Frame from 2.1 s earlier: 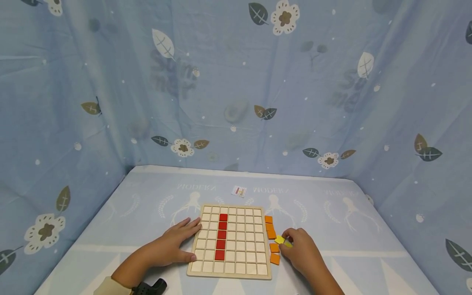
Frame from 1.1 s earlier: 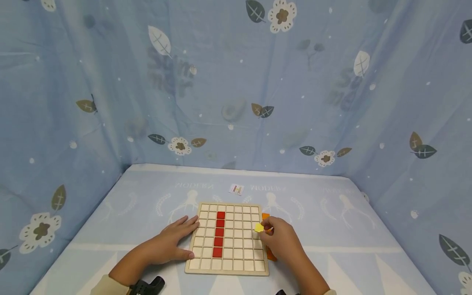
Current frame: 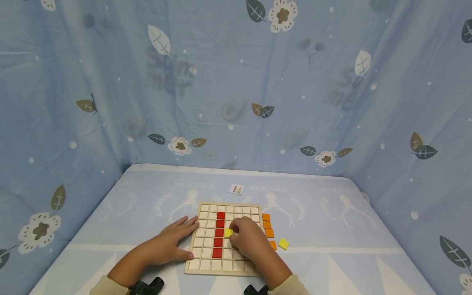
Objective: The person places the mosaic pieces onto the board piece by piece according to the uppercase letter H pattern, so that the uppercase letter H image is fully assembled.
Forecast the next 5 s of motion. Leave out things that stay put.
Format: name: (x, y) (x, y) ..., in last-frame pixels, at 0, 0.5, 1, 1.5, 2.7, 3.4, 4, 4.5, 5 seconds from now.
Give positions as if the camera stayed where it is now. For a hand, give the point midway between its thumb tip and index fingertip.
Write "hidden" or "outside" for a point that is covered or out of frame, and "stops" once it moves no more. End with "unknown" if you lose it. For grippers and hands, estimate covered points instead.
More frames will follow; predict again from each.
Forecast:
yellow square tile: (284, 244) (284, 244) (284, 244) hidden (286, 243) (280, 234) (246, 228) (237, 233) (237, 233)
right hand: (229, 236) (228, 236) (238, 232) (268, 238) (283, 247) (276, 238) (243, 232) (234, 235) (234, 236)

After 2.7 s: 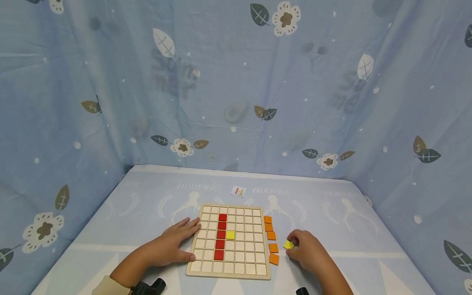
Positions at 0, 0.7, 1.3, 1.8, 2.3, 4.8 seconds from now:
yellow square tile: (288, 245) (282, 236) (248, 230) (239, 235) stops
right hand: (285, 249) (278, 240) (245, 233) (236, 237) (236, 238) (270, 219)

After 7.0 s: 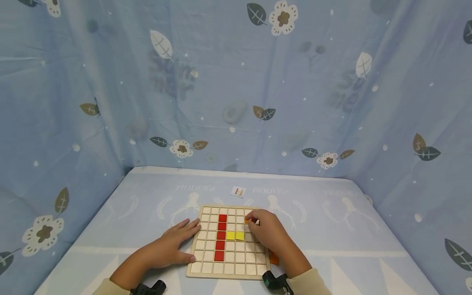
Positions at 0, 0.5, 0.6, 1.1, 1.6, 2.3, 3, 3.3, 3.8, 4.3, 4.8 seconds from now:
orange square tile: (269, 228) (269, 228) (269, 228) (269, 228) (269, 228) (270, 228) (261, 223) (252, 221) (250, 226) stops
right hand: (244, 223) (238, 243) (239, 243) (265, 228) (269, 227) (270, 230) (262, 221) (253, 220) (250, 223) stops

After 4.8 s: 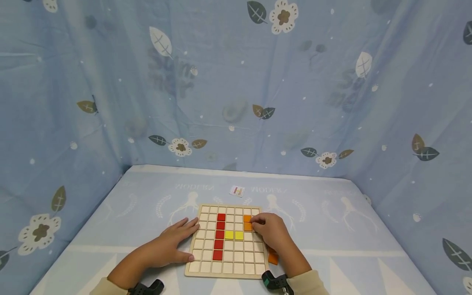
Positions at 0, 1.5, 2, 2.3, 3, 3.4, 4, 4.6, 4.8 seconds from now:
orange square tile: hidden (269, 237) (271, 238) (272, 236) (263, 233) (251, 233) (248, 236) stops
right hand: (248, 224) (266, 236) (269, 237) (271, 234) (263, 230) (251, 231) (249, 235) (248, 236) (251, 233)

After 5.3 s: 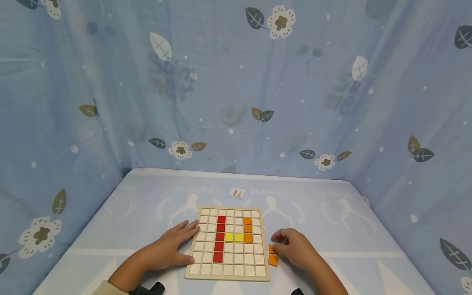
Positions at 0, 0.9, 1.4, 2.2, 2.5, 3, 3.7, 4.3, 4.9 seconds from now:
orange square tile: (272, 249) (273, 248) (274, 242) (249, 243) stops
right hand: (269, 245) (270, 247) (270, 240) (246, 241) (246, 245) (245, 247) (247, 249) (247, 248) (252, 245)

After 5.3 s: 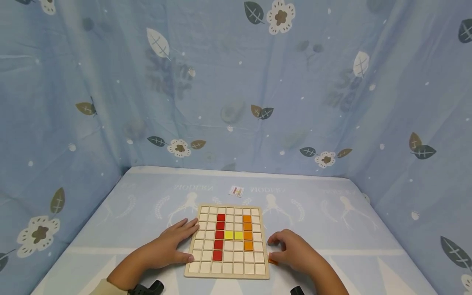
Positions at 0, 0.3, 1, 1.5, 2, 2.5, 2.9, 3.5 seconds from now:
orange square tile: (273, 261) (274, 259) (274, 259) (274, 258) (264, 246) (248, 251) (249, 255) (249, 256)
right hand: (266, 252) (271, 259) (274, 262) (273, 261) (262, 246) (247, 250) (248, 256) (246, 258)

